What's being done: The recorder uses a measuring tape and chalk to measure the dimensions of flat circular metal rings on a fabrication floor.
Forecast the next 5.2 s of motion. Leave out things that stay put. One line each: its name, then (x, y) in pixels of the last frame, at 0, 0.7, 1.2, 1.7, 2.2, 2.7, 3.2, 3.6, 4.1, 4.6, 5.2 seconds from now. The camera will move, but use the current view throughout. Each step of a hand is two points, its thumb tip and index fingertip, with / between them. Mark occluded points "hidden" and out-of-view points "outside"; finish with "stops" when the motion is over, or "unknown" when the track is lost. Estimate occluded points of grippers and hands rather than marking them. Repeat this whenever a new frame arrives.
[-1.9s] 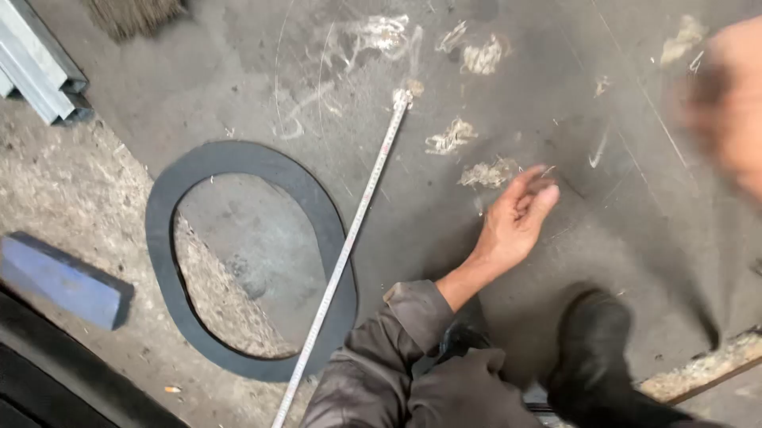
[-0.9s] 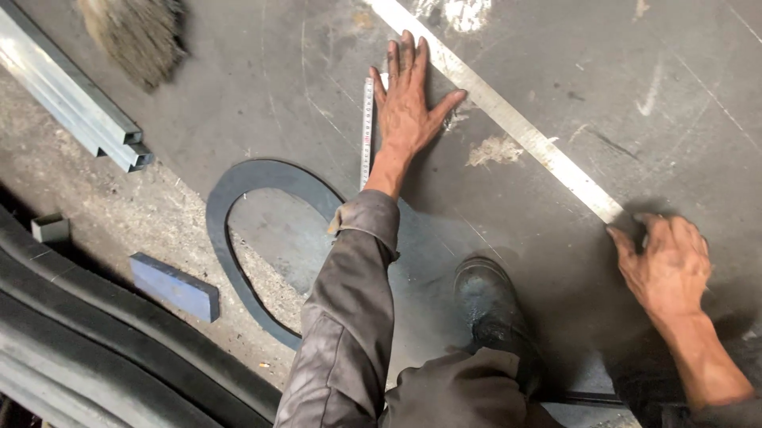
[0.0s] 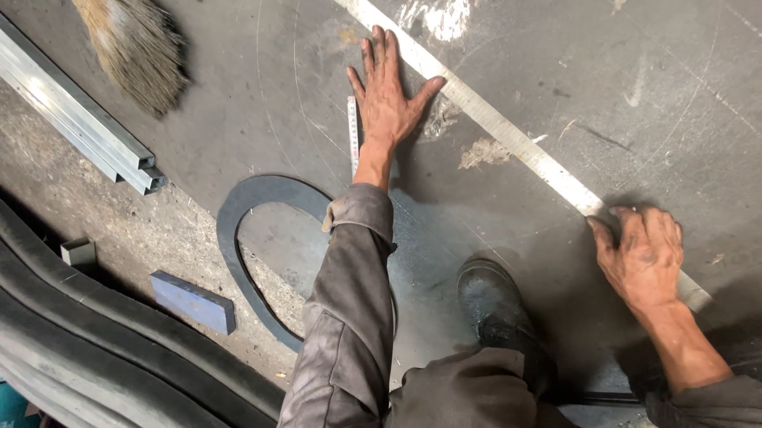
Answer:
long steel ruler: (494, 122) (495, 134) (502, 142) (501, 144) (495, 144) (494, 140) (487, 138) (490, 141) (492, 143) stops
small white chalk piece: hidden hidden hidden (617, 203) (613, 205) (615, 209) stops
left hand: (444, 82)/(388, 31) (421, 84)/(366, 39) (419, 86)/(363, 39) (417, 89)/(360, 44) (415, 93)/(361, 47) (421, 87)/(368, 42) (425, 90)/(375, 41) (427, 91)/(379, 43) (424, 91)/(373, 44) (424, 93)/(371, 42) (429, 94)/(377, 44)
right hand: (594, 223)/(618, 213) (587, 210)/(608, 199) (581, 217)/(600, 204) (581, 219)/(601, 205) (578, 220)/(598, 207) (580, 222)/(600, 213) (575, 230)/(596, 222) (577, 232)/(598, 225) (577, 228)/(597, 216) stops

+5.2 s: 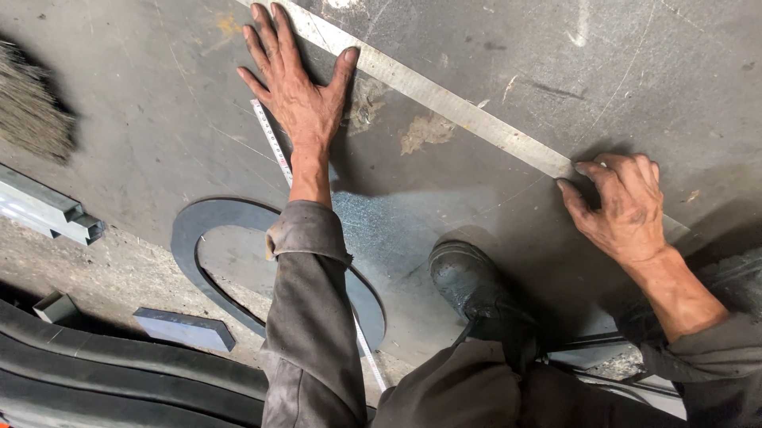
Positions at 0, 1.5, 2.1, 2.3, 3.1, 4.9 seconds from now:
long steel ruler: (448, 105) (443, 97) (443, 97) (442, 98) (447, 102) (349, 39)
left hand: (360, 56)/(280, 9) (370, 51)/outside (369, 51)/outside (368, 52)/outside (374, 57)/(294, 1) (376, 72)/(316, 6)
right hand: (563, 187)/(581, 168) (556, 193)/(578, 183) (559, 195)/(579, 182) (558, 195)/(579, 185) (563, 192)/(580, 173) outside

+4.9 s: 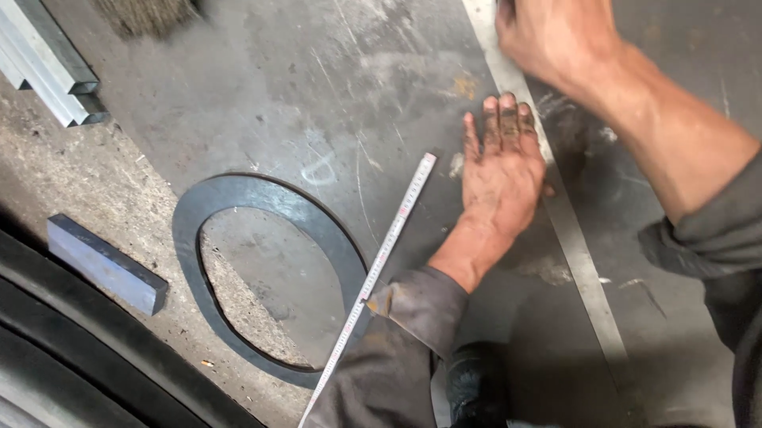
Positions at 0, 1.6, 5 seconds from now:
long steel ruler: (538, 149) (598, 248) hidden
flat oval metal ring: (274, 281) (274, 281) (323, 302)
white measuring tape: (368, 288) (454, 288) outside
left hand: (549, 187)/(521, 105) (449, 299)/(435, 275) (422, 307)/(373, 305)
right hand: (512, 24)/(526, 16) (688, 387)/(722, 378) unknown

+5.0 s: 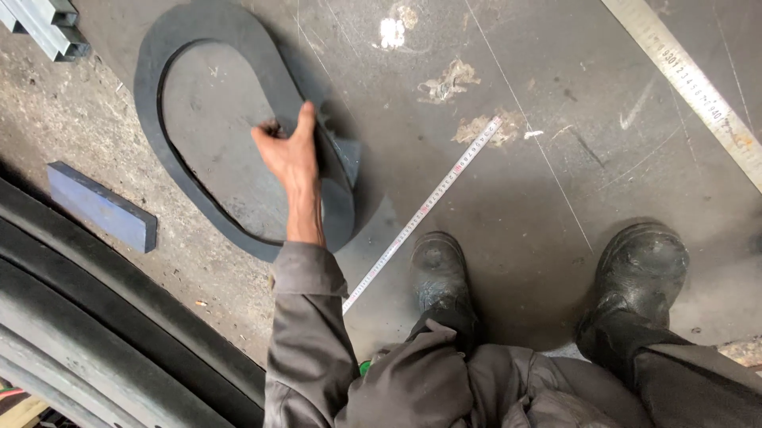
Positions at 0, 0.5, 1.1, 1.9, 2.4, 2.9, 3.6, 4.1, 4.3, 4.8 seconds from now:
long steel ruler: hidden hidden (706, 136) (716, 121) (732, 88) (733, 85) (712, 95) (709, 98) (677, 98) (614, 98)
flat oval metal ring: (244, 131) (272, 115) (302, 130) (281, 151) (281, 151) (281, 151) (281, 151) (279, 126) (244, 128) (213, 140)
white measuring tape: (420, 215) (420, 215) (420, 215) (420, 215) (410, 270) (296, 206) (207, 205) stops
left hand: (308, 106)/(279, 122) (315, 43)/(293, 45) (403, 239)/(370, 217) (421, 269)/(399, 255) (410, 269)/(401, 263) (304, 257)/(298, 251) (377, 193)/(352, 176) (405, 206)/(396, 182) (366, 212)/(342, 191) (363, 204)/(336, 186)

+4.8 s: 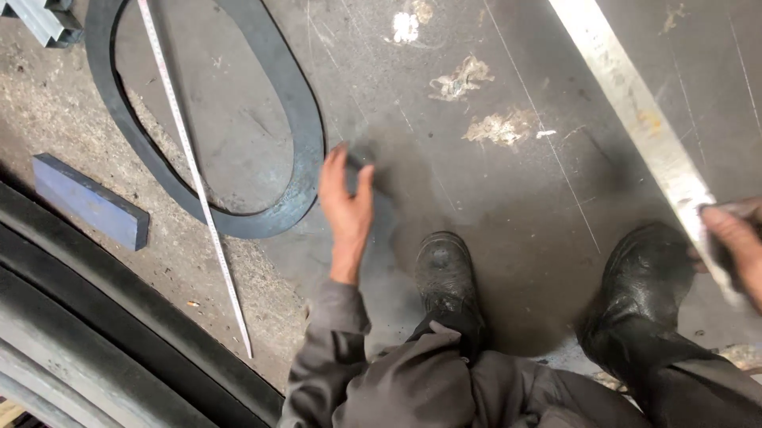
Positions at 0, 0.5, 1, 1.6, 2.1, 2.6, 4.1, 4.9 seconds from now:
long steel ruler: (625, 86) (578, 23) outside (473, 71) (592, 42) (749, 4) outside outside
flat oval metal ring: (205, 97) (205, 97) (205, 97) (205, 97) (213, 99) (420, 45) (559, 30) (536, 30)
small white chalk piece: hidden hidden (580, 181) (582, 201) hidden hidden hidden outside
left hand: (370, 166)/(344, 145) (496, 16)/outside (485, 3)/outside (370, 53)/(332, 23) (322, 133)/(279, 122) (583, 74)/(529, 36) (438, 69)/(387, 57) (425, 63)/(375, 54)
right hand: (711, 214)/(693, 224) (609, 159)/(618, 160) (559, 203)/(575, 183) (563, 227)/(583, 212) unknown

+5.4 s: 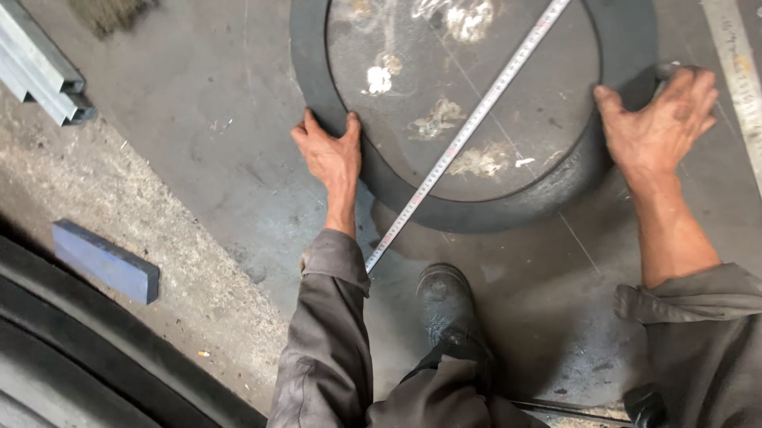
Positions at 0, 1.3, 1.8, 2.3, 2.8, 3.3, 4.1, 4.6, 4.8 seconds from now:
flat oval metal ring: (470, 71) (446, 99) (442, 46) (449, 46) (449, 49) (447, 48) (476, 58) (464, 71) (463, 70)
small white chalk piece: (675, 64) hidden (634, 44) (624, 50) (616, 62) (611, 65) (642, 102) hidden hidden
left hand: (352, 115)/(304, 110) (341, 120)/(291, 116) (329, 125)/(284, 124) (328, 130)/(284, 129) (324, 135)/(280, 133) (324, 135)/(279, 132) (351, 126)/(301, 117) (360, 129)/(309, 122) (358, 131)/(308, 122)
right hand: (607, 106)/(662, 82) (591, 101)/(633, 82) (564, 81)/(627, 49) (556, 85)/(617, 56) (552, 94)/(609, 63) (548, 95)/(601, 70) (595, 121)/(643, 95) unknown

